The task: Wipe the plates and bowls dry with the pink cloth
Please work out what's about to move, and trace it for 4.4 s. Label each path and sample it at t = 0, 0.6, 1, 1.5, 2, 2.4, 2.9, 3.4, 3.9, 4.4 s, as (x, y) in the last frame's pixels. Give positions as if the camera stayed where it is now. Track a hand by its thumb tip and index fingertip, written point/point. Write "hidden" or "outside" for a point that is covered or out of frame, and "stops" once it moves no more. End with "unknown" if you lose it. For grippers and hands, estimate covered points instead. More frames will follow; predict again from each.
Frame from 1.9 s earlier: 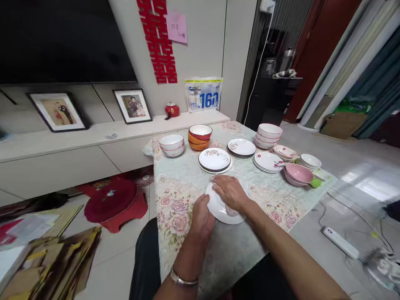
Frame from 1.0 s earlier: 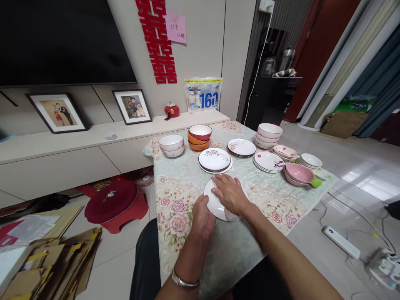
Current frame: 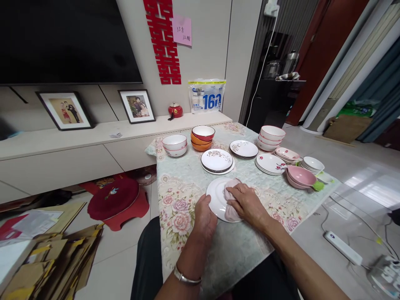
pink cloth: (231, 198) (223, 187) (219, 201) (229, 192) (217, 191) (229, 194) (214, 196) (229, 195) (217, 196) (230, 201)
right hand: (230, 200)/(226, 192) (227, 179)/(223, 176) (224, 200)/(218, 188) (232, 182)/(235, 182) (214, 201)/(213, 186) (232, 184)/(231, 180) (212, 201)/(209, 189) (232, 188)/(232, 182) (217, 199)/(214, 187) (232, 196)/(236, 184)

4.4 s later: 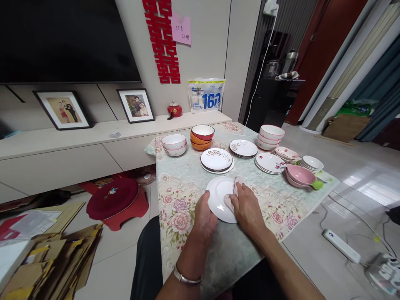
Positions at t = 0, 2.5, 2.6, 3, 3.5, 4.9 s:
pink cloth: (230, 200) (221, 206) (219, 203) (217, 203) (225, 197) (232, 202)
left hand: (212, 190)/(215, 186) (214, 194)/(213, 192) (214, 194)/(213, 192) (213, 195)/(213, 194) (214, 194)/(214, 190) (212, 190)/(218, 188)
right hand: (232, 195)/(236, 184) (223, 195)/(224, 186) (221, 194)/(221, 186) (217, 203)/(213, 195) (226, 185)/(224, 180) (235, 191)/(236, 183)

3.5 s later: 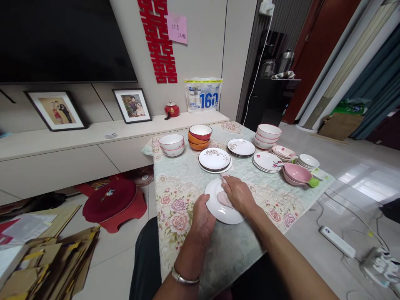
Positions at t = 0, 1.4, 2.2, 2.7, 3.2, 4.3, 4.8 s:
pink cloth: (224, 197) (231, 201) (231, 200) (216, 202) (223, 195) (215, 199) (233, 200)
left hand: (212, 194)/(213, 190) (210, 190)/(217, 188) (212, 192)/(218, 188) (214, 191)/(214, 188) (214, 193)/(213, 188) (211, 191)/(214, 185) (206, 188)/(214, 186)
right hand: (225, 184)/(222, 179) (233, 190)/(234, 183) (234, 189)/(236, 183) (215, 186)/(213, 182) (223, 183)/(228, 184) (211, 197)/(210, 186) (235, 193)/(237, 184)

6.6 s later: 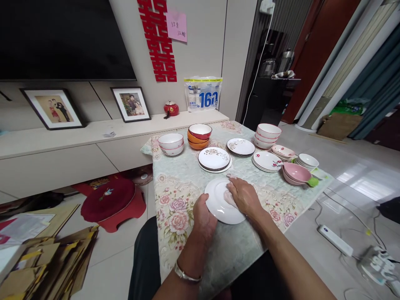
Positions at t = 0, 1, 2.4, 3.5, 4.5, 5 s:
pink cloth: (229, 196) (232, 205) (235, 211) (238, 198) (256, 187) (254, 189)
left hand: (211, 194)/(213, 188) (207, 191)/(212, 186) (206, 191)/(210, 185) (217, 191)/(211, 183) (224, 219)/(237, 215) (207, 200)/(197, 185)
right hand: (230, 184)/(228, 181) (234, 193)/(235, 185) (231, 191)/(231, 182) (242, 178)/(236, 178) (267, 176)/(259, 179) (265, 177)/(257, 179)

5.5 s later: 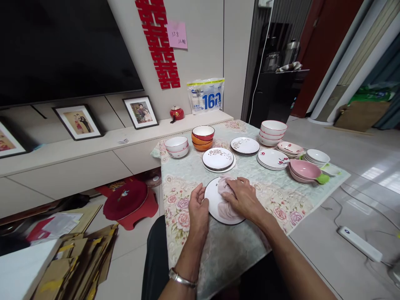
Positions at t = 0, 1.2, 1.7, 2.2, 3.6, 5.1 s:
pink cloth: (226, 197) (228, 189) (212, 198) (227, 183) (212, 202) (216, 183)
left hand: (209, 200)/(203, 184) (211, 206)/(210, 184) (212, 209)/(209, 186) (213, 210)/(211, 184) (199, 189)/(209, 182) (218, 199)/(213, 182)
right hand: (224, 192)/(223, 183) (231, 191)/(228, 189) (212, 202)/(207, 201) (229, 184)/(228, 184) (214, 204)/(208, 203) (216, 188)/(211, 188)

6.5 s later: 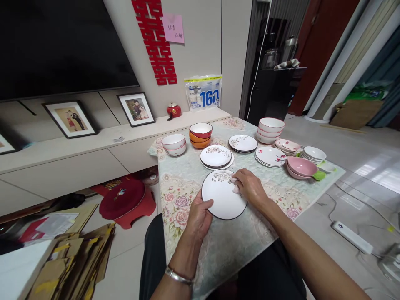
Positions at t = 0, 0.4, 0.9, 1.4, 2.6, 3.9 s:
pink cloth: (235, 184) (217, 178) (237, 188) (240, 198) (209, 190) (222, 205)
left hand: (217, 202)/(211, 181) (217, 203)/(213, 182) (217, 203)/(212, 183) (217, 202)/(213, 184) (215, 204)/(213, 187) (208, 190)/(211, 186)
right hand: (236, 180)/(232, 179) (219, 177)/(214, 179) (239, 185)/(234, 182) (237, 197)/(241, 196) (208, 185)/(206, 181) (221, 213)/(214, 210)

